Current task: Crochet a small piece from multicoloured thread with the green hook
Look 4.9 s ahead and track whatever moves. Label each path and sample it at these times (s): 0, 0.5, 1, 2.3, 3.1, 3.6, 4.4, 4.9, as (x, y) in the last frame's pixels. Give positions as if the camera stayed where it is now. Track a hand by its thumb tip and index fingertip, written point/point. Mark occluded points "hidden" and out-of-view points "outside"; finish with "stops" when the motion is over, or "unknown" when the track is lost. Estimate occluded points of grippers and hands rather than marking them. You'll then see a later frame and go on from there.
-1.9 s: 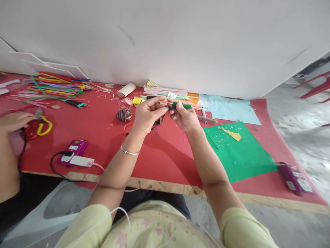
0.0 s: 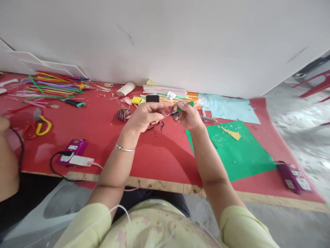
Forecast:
green-handled crochet hook: (183, 107) (183, 107) (185, 109) (187, 113) (182, 117) (179, 119) (176, 118) (180, 115)
multicoloured thread crochet piece: (165, 117) (165, 117) (166, 117) (166, 110) (161, 107) (161, 107) (160, 109) (160, 112)
left hand: (164, 118)/(171, 109) (164, 118)/(171, 109) (164, 120)/(173, 111) (162, 113)/(166, 102) (161, 108)/(162, 97) (162, 104)/(161, 95) (164, 101)/(159, 91) (162, 105)/(161, 94)
right hand: (179, 102)/(176, 109) (179, 101)/(176, 109) (181, 104)/(176, 111) (173, 110)/(171, 113) (170, 113)/(166, 109) (167, 114)/(165, 104) (166, 112)/(165, 102) (170, 114)/(165, 103)

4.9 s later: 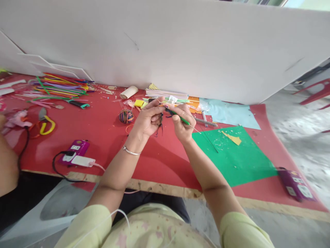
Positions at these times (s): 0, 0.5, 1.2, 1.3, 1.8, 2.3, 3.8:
green-handled crochet hook: (182, 119) (183, 118) (182, 117) (182, 116) (182, 116) (184, 116) (183, 110)
right hand: (172, 118)/(168, 107) (172, 117)/(168, 107) (170, 116)/(167, 107) (171, 116)/(168, 107) (172, 116)/(169, 107) (172, 119)/(169, 109) (180, 105)/(171, 106)

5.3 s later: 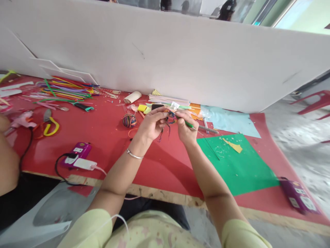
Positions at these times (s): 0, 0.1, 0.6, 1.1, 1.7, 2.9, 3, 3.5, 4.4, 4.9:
left hand: (170, 114)/(167, 110) (171, 114)/(169, 110) (172, 114)/(171, 109) (169, 112)/(170, 109) (165, 111)/(168, 109) (172, 112)/(172, 108) (175, 114)/(171, 108) (177, 117)/(171, 109) (171, 113)/(170, 107) (170, 113)/(168, 110)
right hand: (178, 120)/(175, 114) (176, 122)/(175, 115) (179, 120)/(177, 114) (180, 119)/(176, 114) (179, 116)/(175, 113) (180, 116)/(176, 111) (181, 115)/(176, 110) (182, 113)/(176, 112) (186, 112)/(176, 121) (189, 109)/(177, 117)

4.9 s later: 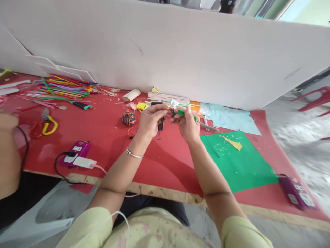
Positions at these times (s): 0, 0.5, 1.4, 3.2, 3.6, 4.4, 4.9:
green-handled crochet hook: (187, 116) (187, 116) (188, 116) (185, 118) (187, 118) (192, 120) (184, 118)
left hand: (169, 110)/(167, 107) (170, 109)/(168, 109) (168, 108)/(168, 99) (166, 113)/(167, 99) (165, 113)/(166, 101) (163, 116)/(168, 108) (169, 110)/(163, 94)
right hand: (188, 107)/(176, 114) (188, 106)/(175, 116) (192, 104)/(177, 116) (183, 116)/(170, 118) (184, 117)/(174, 116) (185, 116)/(175, 117) (181, 112)/(172, 110)

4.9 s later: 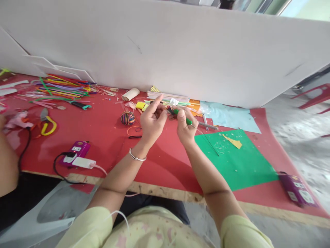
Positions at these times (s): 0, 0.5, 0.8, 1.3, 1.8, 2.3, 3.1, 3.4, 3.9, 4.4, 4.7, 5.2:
multicoloured thread crochet piece: (169, 111) (165, 117) (166, 116) (166, 115) (168, 116) (166, 116) (163, 116) (167, 117) (169, 114) (169, 110) (169, 110) (171, 114)
left hand: (167, 109)/(161, 93) (164, 114)/(168, 104) (165, 112)/(168, 104) (167, 112)/(167, 103) (172, 113)/(168, 102) (166, 113)/(166, 104) (159, 113)/(162, 106) (166, 114)/(168, 107) (170, 112)/(168, 104) (166, 107)/(166, 102) (171, 110)/(169, 108) (168, 115)/(167, 111)
right hand: (180, 111)/(171, 108) (178, 119)/(170, 112) (183, 118)/(174, 112) (182, 120)/(173, 111) (177, 120)/(172, 109) (177, 125)/(172, 110) (177, 123)/(171, 114) (184, 111)/(172, 115) (185, 109)/(169, 111) (181, 110)/(171, 110) (182, 115)/(173, 108) (194, 103)/(177, 112)

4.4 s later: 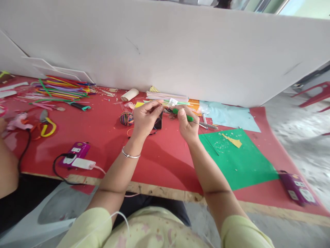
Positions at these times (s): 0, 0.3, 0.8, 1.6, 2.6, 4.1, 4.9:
multicoloured thread crochet piece: (167, 110) (168, 110) (169, 114) (168, 115) (167, 112) (171, 112) (171, 117)
left hand: (165, 107)/(164, 102) (169, 110)/(168, 108) (166, 115)/(166, 112) (163, 115)/(164, 113) (162, 110)/(163, 107) (165, 114)/(168, 105) (162, 120)/(168, 114)
right hand: (180, 110)/(170, 110) (181, 115)/(171, 108) (193, 102)/(175, 112) (183, 108)/(176, 115) (179, 113)/(171, 116) (185, 106)/(176, 112) (182, 111)/(174, 116)

